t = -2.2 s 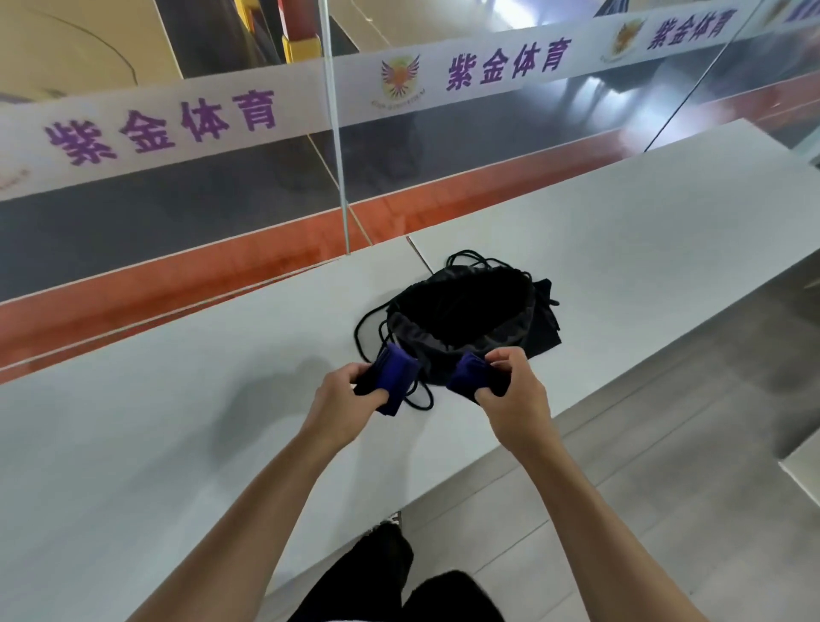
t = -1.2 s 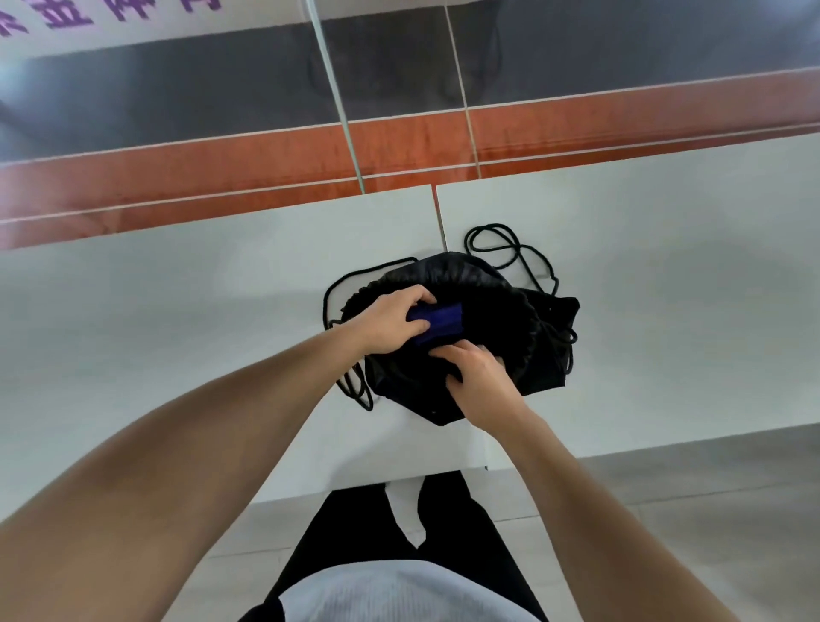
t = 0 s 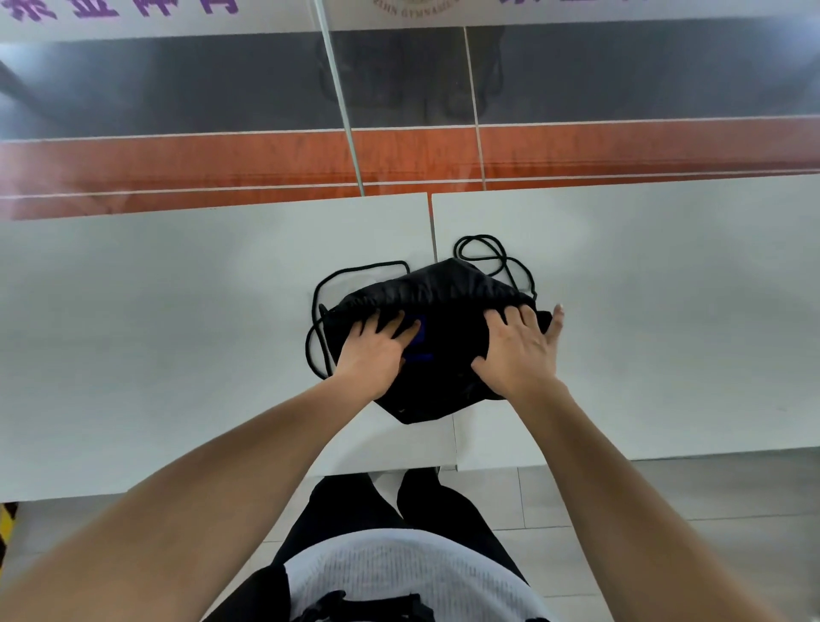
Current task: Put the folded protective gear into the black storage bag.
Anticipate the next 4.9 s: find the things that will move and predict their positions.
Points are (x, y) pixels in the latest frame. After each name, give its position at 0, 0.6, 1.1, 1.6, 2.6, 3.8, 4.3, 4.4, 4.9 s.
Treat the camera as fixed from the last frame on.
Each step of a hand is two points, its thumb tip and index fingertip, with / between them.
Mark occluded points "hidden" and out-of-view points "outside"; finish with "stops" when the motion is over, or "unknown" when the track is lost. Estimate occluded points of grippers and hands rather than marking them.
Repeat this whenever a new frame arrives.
folded blue brace with white trim: hidden outside outside outside outside (150, 470) (360, 385) (372, 367) (420, 322)
left hand: (403, 351)/(414, 313) (221, 367)/(223, 334) outside outside outside (99, 451)/(122, 406) (316, 378)/(323, 349) (332, 364)/(338, 339) (393, 332)/(385, 317)
right hand: (477, 354)/(490, 314) (264, 331)/(260, 308) outside outside outside (177, 488)/(188, 471) (389, 393)/(401, 378) (404, 372)/(405, 360) (444, 319)/(454, 319)

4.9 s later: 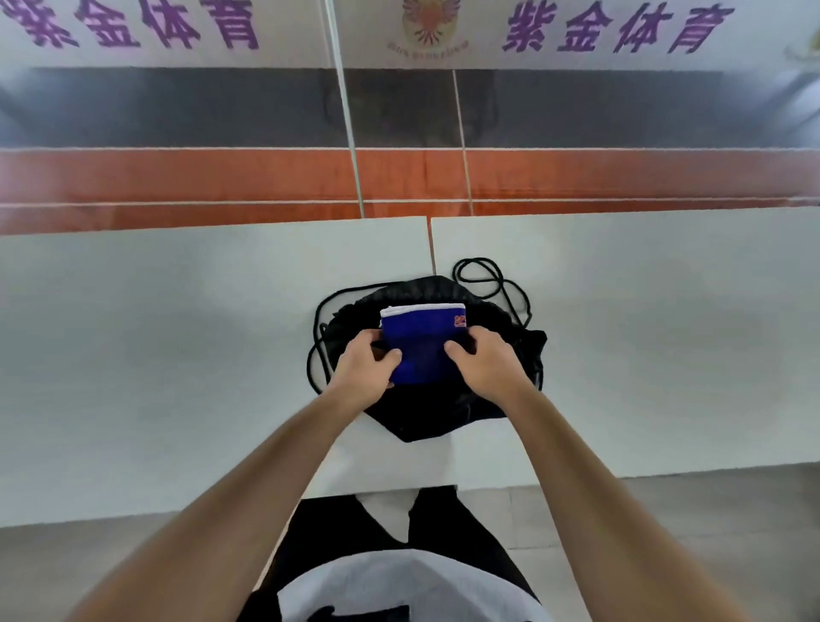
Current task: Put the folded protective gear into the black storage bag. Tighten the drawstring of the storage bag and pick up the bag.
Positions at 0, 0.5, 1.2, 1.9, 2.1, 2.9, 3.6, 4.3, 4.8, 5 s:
black drawstring bag: (430, 359) (430, 359) (430, 354) (463, 361) (454, 359) (445, 367) (443, 380) (445, 353) stops
folded blue brace with white trim: (424, 342) (451, 351) (471, 346) (477, 348) (477, 348) hidden hidden hidden hidden hidden
left hand: (398, 352)/(389, 338) (403, 361)/(402, 345) (484, 387)/(483, 355) (433, 354)/(429, 322) (369, 355)/(353, 346) (178, 293)/(185, 354) (364, 298)/(340, 339) (319, 256)/(309, 255) (353, 355)/(366, 358) (348, 324)/(355, 343)
right hand: (449, 340)/(457, 340) (474, 349)/(484, 343) (522, 341)/(522, 345) (565, 302)/(564, 319) (561, 296)/(566, 312) (637, 285)/(652, 320) (504, 298)/(512, 327) (545, 247)/(545, 229) (502, 342)/(491, 322) (526, 332)/(513, 333)

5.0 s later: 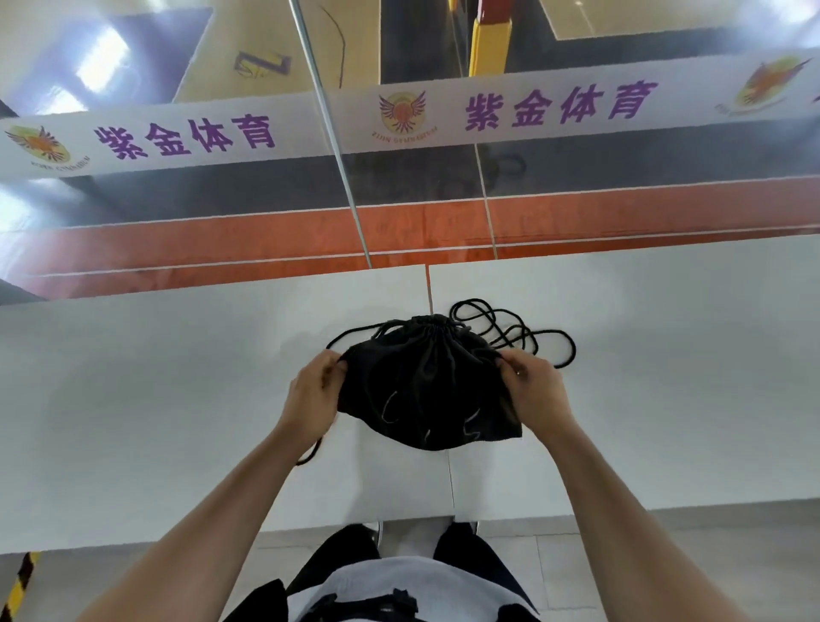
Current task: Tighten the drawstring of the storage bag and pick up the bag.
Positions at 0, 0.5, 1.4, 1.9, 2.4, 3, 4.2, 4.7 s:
black drawstring bag: (427, 385) (461, 399) hidden hidden hidden hidden hidden hidden
left hand: (341, 359)/(347, 375) (375, 302)/(387, 318) unknown
right hand: (501, 363)/(489, 364) (632, 442)/(612, 422) unknown

